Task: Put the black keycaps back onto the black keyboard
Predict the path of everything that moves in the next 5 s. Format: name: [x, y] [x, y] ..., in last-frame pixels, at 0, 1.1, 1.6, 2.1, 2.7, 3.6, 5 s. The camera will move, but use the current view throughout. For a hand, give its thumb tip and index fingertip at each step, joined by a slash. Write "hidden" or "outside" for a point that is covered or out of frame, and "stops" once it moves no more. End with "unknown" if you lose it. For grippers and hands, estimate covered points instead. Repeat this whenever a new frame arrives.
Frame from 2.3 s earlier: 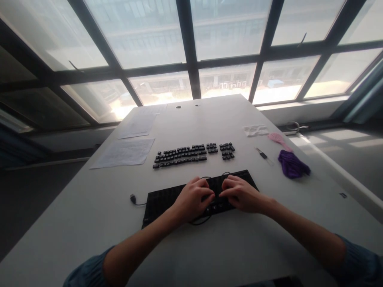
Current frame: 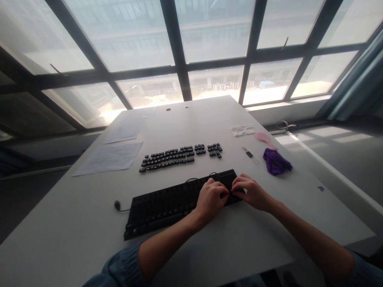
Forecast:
black keycap: [220, 155] [220, 155] [218, 156] [238, 187] [236, 193] hidden hidden
black keycap: [142, 171] [142, 171] [142, 171] [142, 171] [142, 171] [142, 171] [127, 217]
black keycap: hidden hidden hidden [146, 171] [146, 171] [146, 171] [137, 213]
left hand: [228, 195]/[231, 195] [231, 197]/[230, 199] [190, 192]/[195, 190] [155, 198]/[161, 196] [144, 199]/[152, 196] [126, 186]/[130, 182] [123, 220]/[129, 218]
right hand: [233, 192]/[233, 194] [231, 187]/[234, 192] [219, 155]/[220, 156] [237, 187]/[238, 188] [236, 190]/[237, 194] [199, 179]/[198, 178] [143, 211]/[140, 214]

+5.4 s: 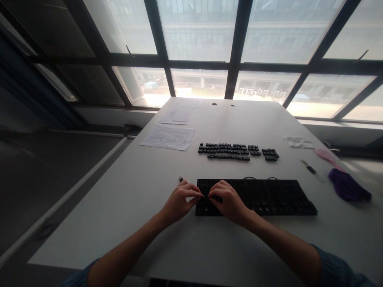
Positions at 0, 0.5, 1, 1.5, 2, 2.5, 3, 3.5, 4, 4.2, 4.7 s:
black keycap: [209, 156] [209, 156] [209, 156] [209, 156] [210, 156] [209, 161] [215, 196] [216, 195] [216, 195] [217, 194] hidden
black keycap: [212, 156] [212, 156] [212, 156] [212, 156] [214, 156] [213, 161] [219, 196] stops
left hand: [202, 198]/[206, 199] [201, 198]/[206, 198] [201, 198]/[205, 199] [202, 201]/[205, 202] [209, 156]/[210, 155] [210, 160]/[210, 160] [215, 197]/[215, 198] [215, 196]/[216, 197] [216, 197]/[218, 198] [215, 199]/[218, 200] [216, 201]/[217, 201]
right hand: [211, 198]/[208, 200] [208, 198]/[209, 202] [208, 198]/[209, 203] [209, 200]/[212, 206] [215, 156]/[214, 156] [214, 162]/[213, 163] [222, 196]/[219, 199] [221, 196]/[221, 202] stops

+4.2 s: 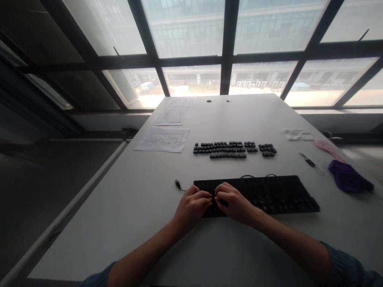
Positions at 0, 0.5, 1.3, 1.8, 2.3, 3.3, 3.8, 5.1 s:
black keycap: [212, 156] [212, 156] [212, 156] [212, 156] [212, 156] [211, 157] [214, 167] [223, 197]
black keycap: [215, 156] [215, 156] [215, 156] [215, 156] [215, 156] [214, 156] [218, 168] [226, 197]
left hand: [210, 202]/[213, 202] [211, 203]/[212, 203] [211, 203]/[213, 204] [211, 202]/[213, 203] [211, 202]/[213, 203] [211, 156]/[213, 154] [213, 168]/[215, 168] [223, 200]/[222, 204]
right hand: [217, 199]/[217, 205] [216, 199]/[217, 205] [217, 200]/[218, 208] [218, 194]/[218, 198] [215, 200]/[217, 207] [216, 156]/[215, 157] [219, 169]/[218, 170] [226, 200]/[228, 203]

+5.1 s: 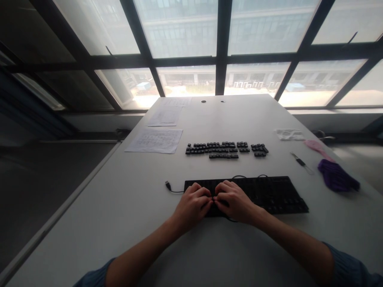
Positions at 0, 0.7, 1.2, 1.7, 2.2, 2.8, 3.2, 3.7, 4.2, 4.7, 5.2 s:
black keycap: [211, 157] [211, 157] [211, 157] [210, 156] [220, 193] [222, 196] [222, 198] hidden hidden hidden hidden
black keycap: [214, 156] [214, 156] [214, 156] [214, 156] [227, 191] [226, 196] [225, 198] hidden hidden hidden hidden
black keycap: hidden hidden hidden hidden [219, 156] [219, 156] [219, 156] [219, 156] [219, 156] [218, 155] [231, 193]
black keycap: hidden hidden hidden hidden [222, 156] [222, 156] [222, 156] [222, 156] [222, 156] [222, 155] [237, 190]
left hand: [212, 201]/[212, 205] [211, 201]/[210, 206] [211, 158]/[212, 156] [211, 155]/[213, 157] [219, 195]/[221, 194] [221, 197]/[224, 199] [223, 201]/[223, 202] [222, 200]/[219, 206] [218, 164]/[219, 162] [219, 156]/[220, 156] [230, 195]/[233, 194]
right hand: [216, 202]/[218, 204] [216, 202]/[218, 205] [216, 156]/[215, 157] [214, 155]/[214, 159] [229, 191]/[226, 192] [227, 197]/[225, 201] [227, 199]/[227, 203] [226, 199]/[231, 205] [229, 164]/[227, 165] [221, 155]/[221, 158] [237, 191]/[236, 193]

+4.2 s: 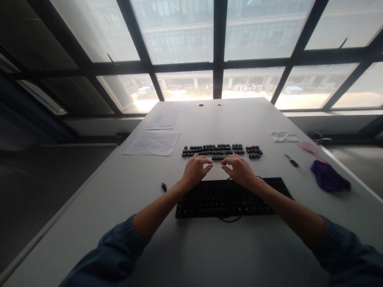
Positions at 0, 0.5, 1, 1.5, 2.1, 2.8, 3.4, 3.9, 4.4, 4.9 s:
black keycap: [214, 158] [213, 158] [223, 194] [225, 197] [225, 199] hidden hidden hidden hidden hidden
black keycap: [217, 158] [217, 158] [229, 192] [229, 197] [229, 198] hidden hidden hidden hidden hidden
black keycap: [220, 158] [220, 158] [220, 158] [220, 158] [220, 158] [220, 158] [220, 159] [233, 192] [235, 197] hidden
black keycap: [224, 158] [224, 158] [224, 158] [224, 158] [224, 158] [224, 158] [223, 159] [239, 192] [239, 197] [239, 198]
left hand: [213, 166]/[213, 164] [214, 158]/[215, 159] [223, 196]/[226, 195] [225, 199]/[227, 200] [226, 202]/[226, 204] [220, 174]/[222, 171] [220, 158]/[222, 159] [232, 193]/[236, 194] [233, 199]/[237, 200] [237, 203]/[236, 205]
right hand: [222, 167]/[221, 167] [216, 158]/[216, 161] [230, 193]/[229, 194] [230, 199]/[229, 202] [230, 201]/[232, 205] [231, 173]/[228, 170] [223, 158]/[223, 162] [241, 194]/[240, 195] [241, 197]/[239, 199] [241, 199]/[244, 206]

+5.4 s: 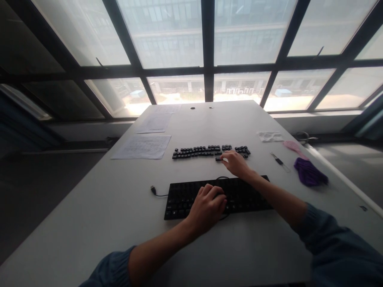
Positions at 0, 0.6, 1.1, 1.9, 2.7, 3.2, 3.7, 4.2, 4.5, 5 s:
wide black keycap: [219, 159] [232, 182] [237, 195] hidden hidden hidden hidden hidden hidden hidden
black keycap: [240, 156] [240, 156] [240, 156] [240, 156] [240, 155] [247, 168] [261, 190] stops
black keycap: [244, 156] [244, 156] [244, 156] [244, 156] [243, 155] [251, 159] [268, 188] stops
left hand: [225, 201]/[227, 200] [214, 201]/[217, 203] [215, 201]/[217, 203] [215, 201]/[218, 201] [240, 155]/[241, 158] [248, 169]/[248, 167] [262, 192]/[264, 193] stops
right hand: [222, 162]/[220, 162] [231, 182]/[230, 183] [237, 195]/[236, 200] [237, 198]/[238, 201] [244, 155]/[243, 158] [253, 160]/[251, 162] [270, 190]/[267, 194] [269, 189]/[268, 197] stops

